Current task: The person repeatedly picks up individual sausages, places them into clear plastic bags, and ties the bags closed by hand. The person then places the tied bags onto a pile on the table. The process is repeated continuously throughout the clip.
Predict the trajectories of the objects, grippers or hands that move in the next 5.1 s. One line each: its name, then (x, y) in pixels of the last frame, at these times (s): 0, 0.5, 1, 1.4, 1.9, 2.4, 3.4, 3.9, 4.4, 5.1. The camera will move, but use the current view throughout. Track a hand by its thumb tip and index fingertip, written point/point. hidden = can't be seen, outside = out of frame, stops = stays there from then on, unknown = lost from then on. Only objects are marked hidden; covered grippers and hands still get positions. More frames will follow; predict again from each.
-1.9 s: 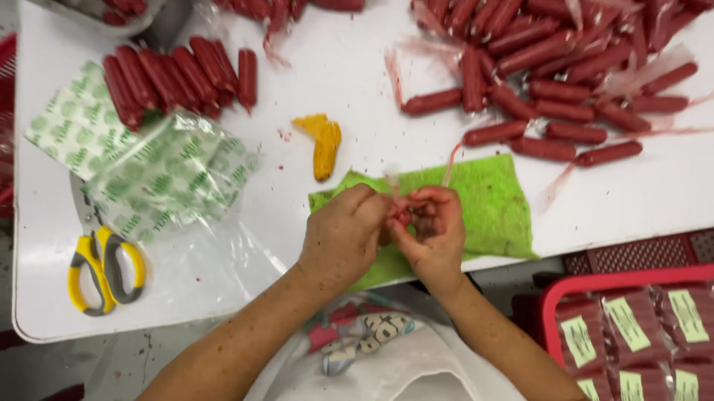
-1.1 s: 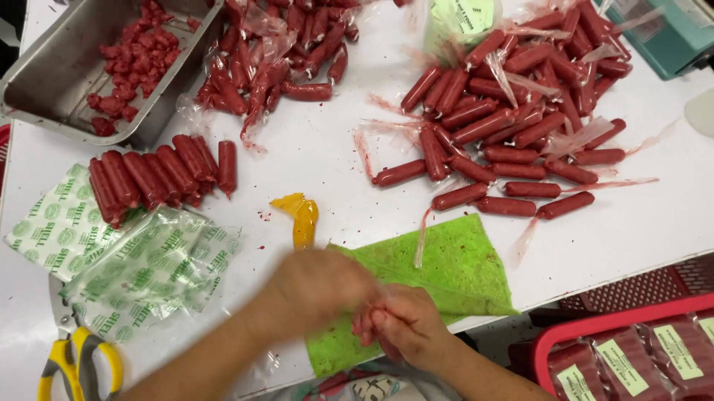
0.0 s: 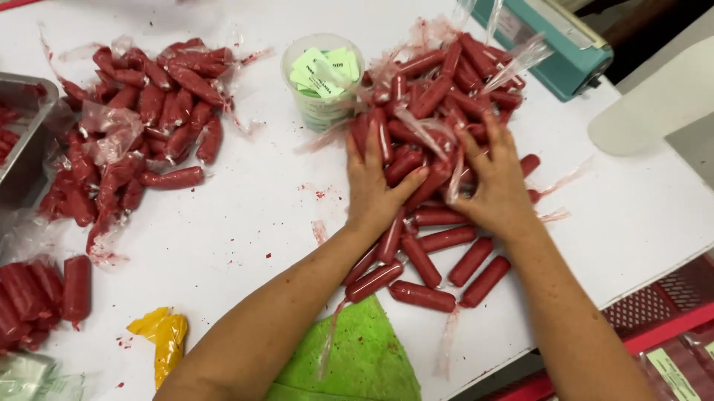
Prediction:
pile of wrapped red sausages: (433, 145) (454, 119) (436, 146) stops
red sausage in clear plastic: hidden hidden (105, 204) (41, 252) (77, 373) outside outside outside outside outside
left hand: (431, 173)/(372, 113) (447, 132)/(412, 89) (95, 239)/(97, 234) outside outside/(9, 320) outside outside outside outside outside
right hand: (438, 188)/(452, 126) (479, 155)/(496, 109) (396, 255)/(381, 250) (160, 259)/(105, 241) (16, 262)/(12, 291) outside outside outside outside outside

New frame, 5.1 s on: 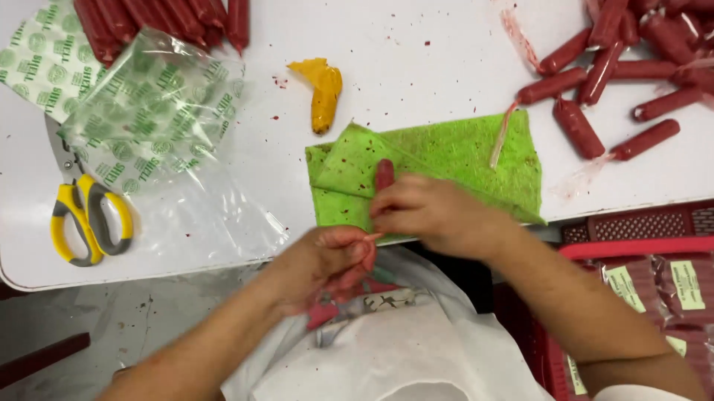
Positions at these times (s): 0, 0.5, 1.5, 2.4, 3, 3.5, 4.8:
red sausage in clear plastic: (384, 187) (388, 159) (422, 157) (520, 4) stops
red sausage in clear plastic: hidden hidden hidden (427, 155) (418, 222) (386, 296) (427, 159)
left hand: (363, 257)/(377, 254) (421, 188)/(429, 203) (427, 143)/(443, 137) (406, 163)/(419, 130) (325, 233)/(369, 216) (388, 257)/(397, 257) (428, 153)/(435, 141)
right hand: (393, 234)/(375, 237) (427, 163)/(428, 165) (423, 153)/(434, 134) (451, 73)/(426, 74) (413, 219)/(406, 220) (435, 288)/(429, 295) (411, 168)/(408, 172)

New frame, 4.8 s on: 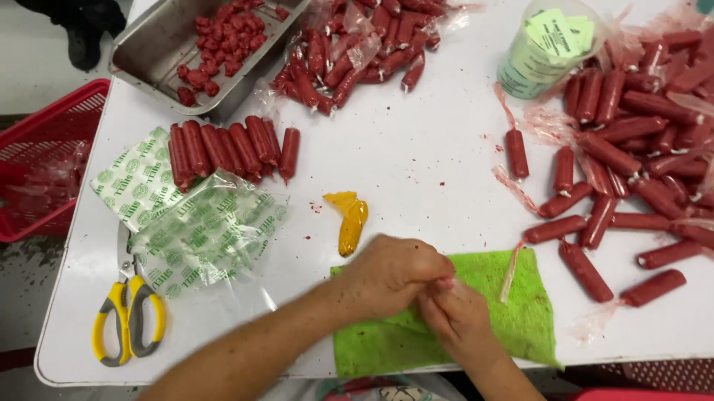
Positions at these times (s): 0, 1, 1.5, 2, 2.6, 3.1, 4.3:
red sausage in clear plastic: hidden (418, 264) (426, 316) (397, 320) (391, 290) (419, 304) hidden
left hand: (438, 285)/(444, 274) (426, 213)/(441, 225) (434, 310)/(435, 329) (375, 386)/(384, 400) (420, 317)/(418, 341) (428, 318)/(404, 295) (312, 101)/(321, 89)
right hand: (423, 292)/(420, 293) (409, 263)/(398, 270) (435, 320)/(410, 312) (382, 374)/(378, 368) (420, 301)/(424, 296) (430, 314)/(410, 301) (559, 172)/(584, 109)

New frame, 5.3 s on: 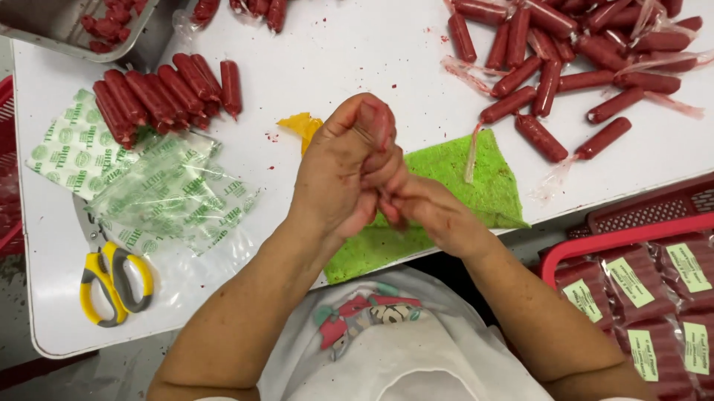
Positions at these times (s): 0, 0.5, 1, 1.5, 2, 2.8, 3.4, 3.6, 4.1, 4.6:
red sausage in clear plastic: (388, 195) (376, 216) (361, 271) (378, 184) (382, 191) (384, 179) (403, 197) (406, 177) hidden hidden
red sausage in clear plastic: hidden hidden hidden hidden hidden hidden outside outside outside (354, 174)
left hand: (377, 120)/(381, 143) (365, 271)/(370, 289) (376, 245)/(384, 244) (382, 179)/(350, 191) (392, 203)/(376, 184) (394, 198)/(379, 157) (383, 179)/(397, 174) (321, 108)/(324, 106) (262, 31)/(263, 14) (343, 131)/(358, 133)
right hand: (397, 194)/(385, 213) (369, 272)/(369, 267) (404, 245)/(402, 242) (388, 180)/(382, 174) (396, 198)/(382, 183) (387, 172)/(386, 161) (392, 187)/(384, 186) (399, 147)/(390, 159) (389, 51)/(378, 12) (355, 163)/(348, 177)

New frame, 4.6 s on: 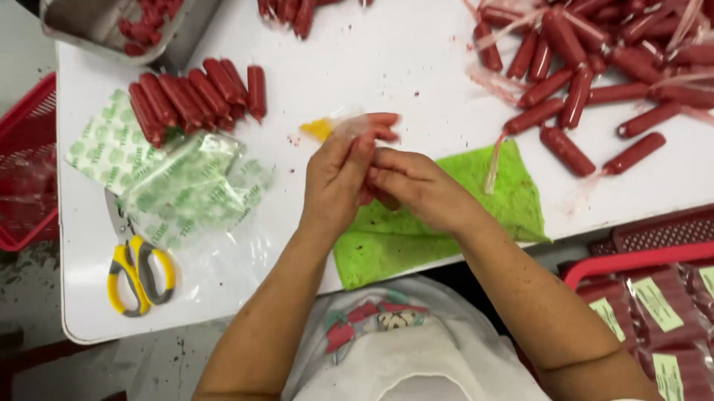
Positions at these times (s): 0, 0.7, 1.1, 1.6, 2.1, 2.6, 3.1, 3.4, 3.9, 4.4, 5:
red sausage in clear plastic: (374, 184) (388, 242) (377, 271) (400, 188) (403, 203) (412, 187) outside hidden hidden hidden hidden
red sausage in clear plastic: (366, 2) (366, 2) (366, 2) (366, 2) (366, 2) (366, 2) outside (418, 55) (388, 197) (398, 229) (383, 204)
left hand: (364, 140)/(378, 142) (367, 310)/(370, 320) (386, 255)/(395, 249) (385, 194)/(386, 189) (419, 210)/(402, 194) (416, 175)/(425, 173) (390, 0)/outside (407, 74)/(401, 75) (383, 128)/(398, 170) (383, 287)/(392, 293) (411, 231)/(417, 241)
right hand: (373, 171)/(366, 184) (390, 291)/(380, 289) (414, 252)/(415, 249) (409, 194)/(404, 197) (414, 207)/(401, 192) (409, 185)/(407, 188) (512, 37)/outside (470, 77)/(430, 78) (397, 208)/(384, 218) (388, 280)/(385, 271) (411, 206)/(412, 204)

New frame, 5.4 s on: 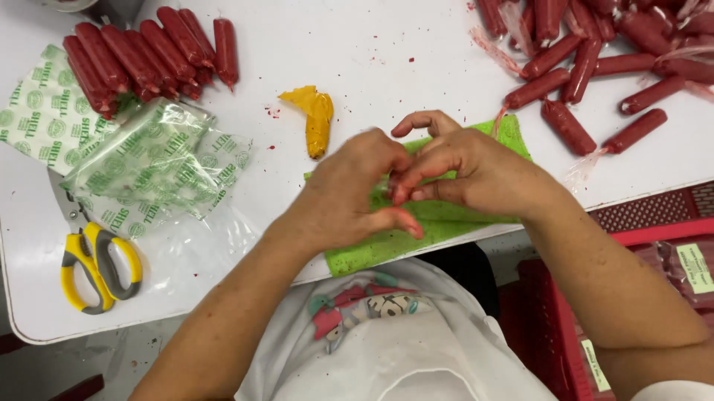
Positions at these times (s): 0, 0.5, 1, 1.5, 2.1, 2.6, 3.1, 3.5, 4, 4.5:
red sausage in clear plastic: (397, 187) (390, 162) (402, 148) hidden hidden hidden hidden hidden hidden hidden
red sausage in clear plastic: hidden hidden hidden (383, 10) (426, 158) (387, 186) (321, 232) (220, 197) (96, 101) (411, 196)
left hand: (421, 222)/(397, 169) (413, 203)/(393, 179) (374, 48)/(389, 59) (373, 41)/(362, 33) (435, 161)/(422, 105) (402, 195)/(395, 193) (342, 247)/(352, 223) (245, 189)/(260, 146) (111, 113)/(111, 88) (275, 239)/(323, 211)
right hand: (412, 204)/(397, 198) (398, 161)/(402, 143) (398, 135)/(387, 141) (453, 38)/(423, 37) (471, 91)/(454, 86) (434, 161)/(425, 172) (363, 163)/(380, 170) (251, 118)/(228, 99) (86, 56)/(76, 81) (406, 192)/(407, 209)

